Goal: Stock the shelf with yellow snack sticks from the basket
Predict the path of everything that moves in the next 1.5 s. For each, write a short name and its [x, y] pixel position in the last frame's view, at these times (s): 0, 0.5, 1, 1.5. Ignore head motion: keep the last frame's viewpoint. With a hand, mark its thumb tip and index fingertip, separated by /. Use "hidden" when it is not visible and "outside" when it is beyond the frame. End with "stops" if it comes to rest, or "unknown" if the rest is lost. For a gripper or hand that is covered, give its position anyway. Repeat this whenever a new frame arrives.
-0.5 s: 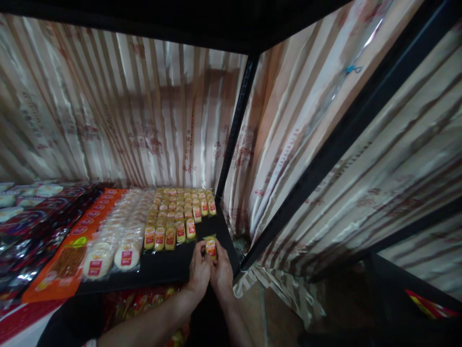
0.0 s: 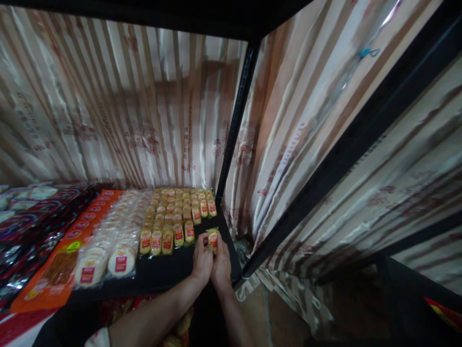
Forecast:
yellow snack packet with red label: [213, 239] [212, 225] [207, 214] [205, 211]
left hand: [210, 245]/[211, 237] [211, 232]/[213, 225] [212, 226]/[213, 216] [217, 224]/[221, 216]
right hand: [214, 247]/[215, 233] [212, 233]/[215, 221] unknown

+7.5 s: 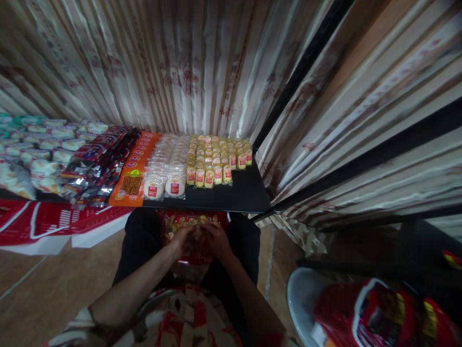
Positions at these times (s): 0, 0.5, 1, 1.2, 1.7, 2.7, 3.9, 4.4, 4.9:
yellow snack packet with red label: [198, 234] [211, 227] [223, 224] [226, 221] [234, 219] [244, 193] [238, 169] stops
left hand: [196, 228]/[196, 229] [207, 225]/[211, 225] [221, 221]/[229, 225] [224, 220]/[230, 224] [231, 220]/[232, 219] [246, 199]/[244, 196] [254, 178]/[250, 174] [259, 176]/[255, 169] [261, 175]/[257, 168]
right hand: [207, 232]/[199, 226] [221, 229]/[212, 220] [230, 226]/[225, 214] [231, 225]/[230, 205] [241, 219]/[239, 198] [246, 197]/[247, 192] [241, 174]/[238, 167] [240, 177]/[238, 167] [228, 183]/[227, 170]

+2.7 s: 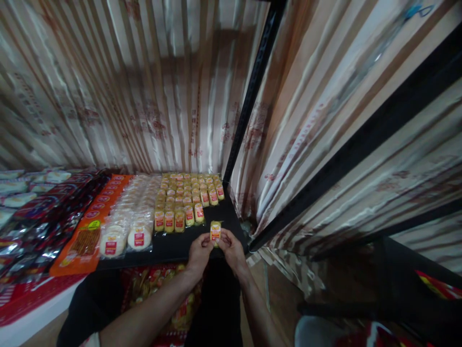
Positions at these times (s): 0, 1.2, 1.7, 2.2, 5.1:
yellow snack packet with red label: [215, 233] [209, 206] stops
left hand: [215, 241]/[215, 236] [221, 216]/[219, 211] [225, 213]/[222, 205] [226, 212]/[223, 204] unknown
right hand: [215, 239]/[217, 231] [211, 211]/[209, 203] [211, 214]/[209, 202] [199, 222]/[197, 209] [169, 272]/[166, 277]

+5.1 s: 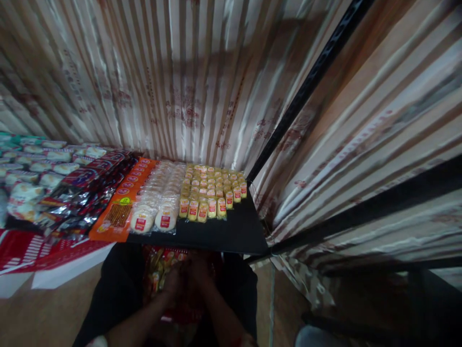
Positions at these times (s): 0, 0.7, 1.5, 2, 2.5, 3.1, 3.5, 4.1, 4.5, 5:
yellow snack packet with red label: hidden [198, 268] [220, 260] [235, 240] [243, 227] [251, 208] [248, 200] [246, 196] stops
right hand: [187, 258]/[184, 262] [207, 259]/[201, 254] [230, 256]/[230, 244] [243, 248]/[239, 243] [246, 236]/[246, 227] [252, 216]/[255, 207] [249, 207]/[253, 199] [248, 203]/[249, 195] [248, 204]/[250, 196] [247, 221]/[245, 212]

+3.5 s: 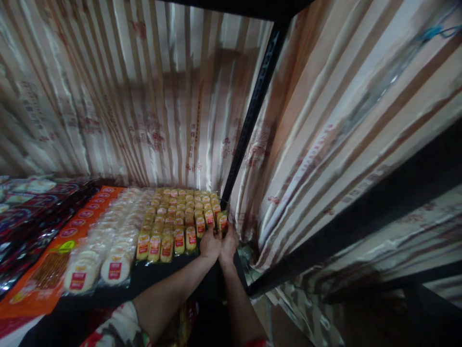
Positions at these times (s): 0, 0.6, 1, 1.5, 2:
left hand: [218, 233]/[215, 226] [216, 235]/[218, 229] [217, 236]/[219, 232] [214, 249]/[217, 248] [192, 284]/[200, 284]
right hand: [223, 232]/[227, 222] [220, 227]/[223, 217] [221, 229]/[224, 218] [219, 251]/[218, 239] [197, 289]/[196, 271]

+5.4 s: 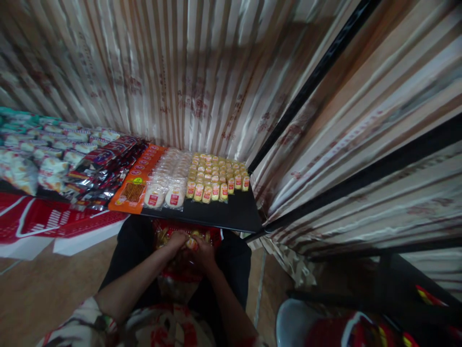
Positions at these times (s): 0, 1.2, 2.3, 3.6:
yellow snack packet with red label: [192, 244] [205, 221] [238, 198] [234, 193]
left hand: [188, 239]/[190, 240] [203, 216]/[202, 218] [234, 203]/[237, 200] [231, 200]/[234, 199]
right hand: [192, 249]/[190, 237] [201, 226]/[206, 220] [236, 202]/[240, 197] [234, 199]/[238, 192]

